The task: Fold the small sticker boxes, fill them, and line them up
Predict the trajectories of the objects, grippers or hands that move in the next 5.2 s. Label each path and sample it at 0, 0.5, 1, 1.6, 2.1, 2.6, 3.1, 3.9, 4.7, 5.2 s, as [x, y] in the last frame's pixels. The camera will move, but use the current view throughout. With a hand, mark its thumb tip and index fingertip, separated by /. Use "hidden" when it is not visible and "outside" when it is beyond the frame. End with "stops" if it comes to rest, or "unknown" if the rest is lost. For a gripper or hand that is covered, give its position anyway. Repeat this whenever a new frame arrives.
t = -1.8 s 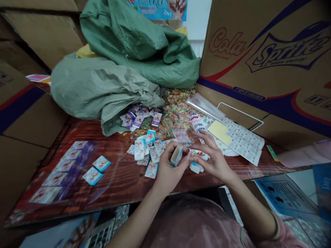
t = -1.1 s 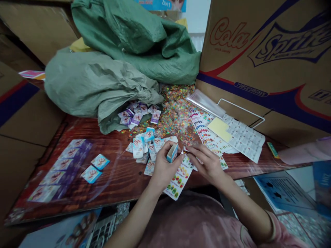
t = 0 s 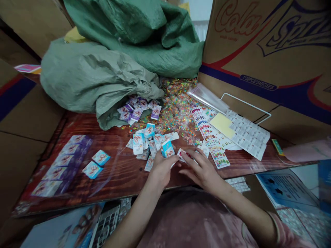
small blue and white sticker box: [168, 149] [180, 159] [182, 163] [181, 161] [179, 158] [180, 162] [180, 166] [186, 167] [140, 170] [100, 169]
colorful nail sticker strip: [182, 154] [188, 155] [187, 157] [185, 153] hidden hidden hidden hidden hidden hidden
left hand: [182, 156]/[176, 151] [184, 163]/[182, 154] [189, 166]/[185, 157] [186, 160]/[185, 158] [185, 161]/[184, 157] [183, 156]/[184, 157] [183, 156]/[182, 156] [188, 162]/[186, 157] [138, 162]/[139, 158] [104, 173]/[96, 162]
right hand: [187, 167]/[181, 154] [191, 159]/[187, 155] [196, 144]/[194, 143] [188, 151]/[187, 152] [187, 155]/[181, 149] [188, 155]/[187, 143] [185, 161]/[181, 157] [190, 160]/[186, 160] [169, 169]/[165, 154] [173, 167]/[167, 163]

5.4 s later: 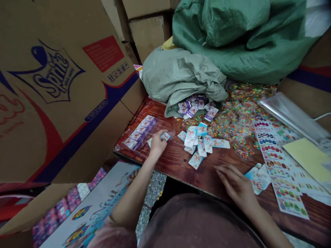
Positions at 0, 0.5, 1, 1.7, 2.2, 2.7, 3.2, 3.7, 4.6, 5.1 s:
small blue and white sticker box: [165, 137] [168, 129] stops
small blue and white sticker box: [196, 161] [196, 161] [196, 161] [196, 161] [194, 161] [194, 162] [219, 164] [214, 164] [212, 167] [216, 169]
small blue and white sticker box: [150, 143] [150, 143] [150, 143] [148, 143] [149, 145] [152, 146] [157, 147] stops
colorful nail sticker strip: [276, 163] [276, 163] [276, 163] [276, 163] [276, 163] [276, 163] [276, 163] [276, 163] [273, 159] [270, 148]
left hand: [164, 141]/[169, 131] [166, 130]/[170, 129] [165, 125]/[164, 124] [171, 135]/[162, 127] [171, 133]/[162, 127] unknown
right hand: [221, 175]/[214, 169] [220, 178]/[211, 171] [214, 176]/[205, 171] [193, 168]/[197, 155] [192, 168]/[195, 157] [192, 172]/[195, 159] [217, 175]/[222, 159] [263, 159]/[258, 158] [276, 152]/[280, 152] [272, 159]/[277, 157]

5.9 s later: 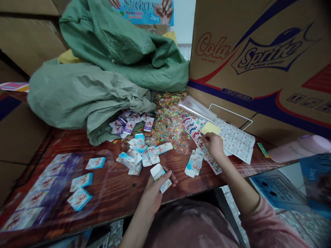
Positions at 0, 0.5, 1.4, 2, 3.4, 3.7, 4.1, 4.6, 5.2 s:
small blue and white sticker box: [161, 178] [163, 175] [163, 177] [166, 157] [157, 168] [155, 165] [157, 168] [158, 169] [171, 176]
colorful nail sticker strip: [200, 143] [199, 143] [200, 145] [192, 156] [171, 178] [168, 179] [174, 171] [173, 164] [176, 172]
left hand: [172, 172]/[168, 172] [175, 170]/[171, 169] [176, 171]/[171, 171] [183, 157]/[176, 154] [174, 172]/[165, 167] [170, 167]/[164, 165] [173, 170]/[166, 167] [170, 167]/[168, 167] [179, 177]/[177, 180]
right hand: [203, 138]/[202, 139] [197, 144]/[202, 140] [201, 140]/[202, 140] [194, 145]/[198, 147] [178, 162]/[172, 160] [172, 178]/[168, 162] [177, 166]/[170, 162] [179, 168]/[172, 163] [178, 173]/[177, 173]

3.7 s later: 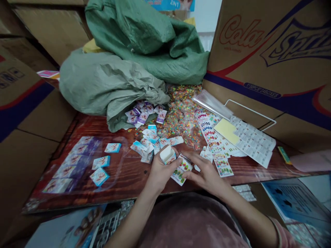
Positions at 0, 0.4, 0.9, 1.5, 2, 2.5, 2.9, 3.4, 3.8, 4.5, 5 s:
small blue and white sticker box: [168, 155] [169, 158] [170, 160] [181, 168] [181, 169] [182, 167] [182, 167] [182, 169] [182, 170] [185, 173] [181, 174]
colorful nail sticker strip: [182, 170] [187, 164] [186, 157] [187, 165] [185, 159] [185, 158] hidden hidden hidden hidden hidden
left hand: [183, 159]/[176, 157] [184, 162]/[177, 159] [182, 159]/[179, 159] [189, 170]/[187, 172] [186, 164]/[185, 168] [188, 165]/[187, 165] [189, 166]/[188, 164] [183, 159]/[186, 165] [183, 158]/[183, 163] [186, 165]/[187, 164] [181, 168]/[183, 165]
right hand: [183, 170]/[180, 154] [189, 160]/[182, 154] [190, 161]/[183, 156] [189, 166]/[187, 166] [198, 146]/[198, 143] [188, 158]/[185, 155] [191, 162]/[181, 162] [190, 164]/[183, 158] [187, 165]/[183, 163] [189, 165]/[188, 164] [185, 169]/[183, 166]

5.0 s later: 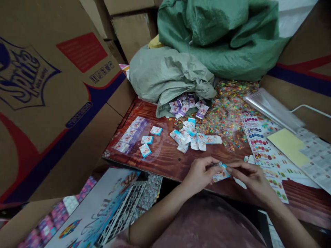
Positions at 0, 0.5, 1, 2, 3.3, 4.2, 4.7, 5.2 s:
small blue and white sticker box: [220, 173] [215, 168] [191, 157] [156, 158] hidden [134, 148] [143, 149] [143, 149]
small blue and white sticker box: [147, 139] [147, 139] [147, 139] [147, 139] [150, 133] stops
small blue and white sticker box: [145, 150] [145, 150] [145, 150] [145, 150] [146, 139] stops
small blue and white sticker box: [202, 142] [202, 142] [202, 142] [202, 142] [202, 142] [201, 144] [203, 154] [204, 157]
colorful nail sticker strip: [262, 155] [262, 155] [262, 155] [262, 155] [262, 155] [262, 155] [262, 155] [258, 139]
left hand: [222, 167]/[223, 166] [216, 161]/[214, 159] [189, 150]/[185, 153] [155, 150]/[159, 151] [152, 149]/[149, 142] [149, 146]/[149, 142] [204, 156]/[209, 143] [225, 161]/[215, 149]
right hand: [226, 170]/[223, 166] [222, 171]/[214, 160] [188, 170]/[191, 153] [164, 159]/[156, 151] [153, 137]/[153, 133] [190, 151]/[190, 141] [212, 154]/[207, 151] [259, 152]/[267, 147]

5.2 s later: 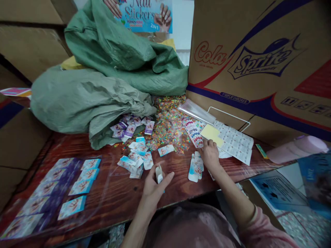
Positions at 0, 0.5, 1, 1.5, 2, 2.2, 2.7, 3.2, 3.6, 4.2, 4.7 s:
small blue and white sticker box: [159, 174] [164, 167] [155, 168] [149, 173] [155, 176] [150, 172] [150, 175] [150, 177] [164, 173] [171, 175] [167, 176]
colorful nail sticker strip: [197, 138] [202, 150] [169, 162] [162, 195] [171, 181] [166, 186] [168, 179] [165, 169] [170, 169] [176, 172] [171, 169]
left hand: [172, 172]/[165, 162] [178, 166]/[173, 163] [171, 167]/[164, 166] [165, 171]/[158, 170] [170, 179]/[162, 174] [166, 172]/[158, 170] [165, 175]/[157, 170] [160, 165]/[158, 165] [164, 174]/[164, 170] [178, 180]/[173, 175] [176, 175]/[171, 171]
right hand: [200, 148]/[203, 142] [200, 141]/[202, 133] [173, 171]/[169, 155] [173, 169]/[166, 162] [174, 163]/[171, 163] [171, 179]/[164, 168] [172, 176]/[164, 170] [172, 175]/[165, 169] [172, 171]/[167, 169] [178, 161]/[178, 162] [190, 147]/[188, 143]

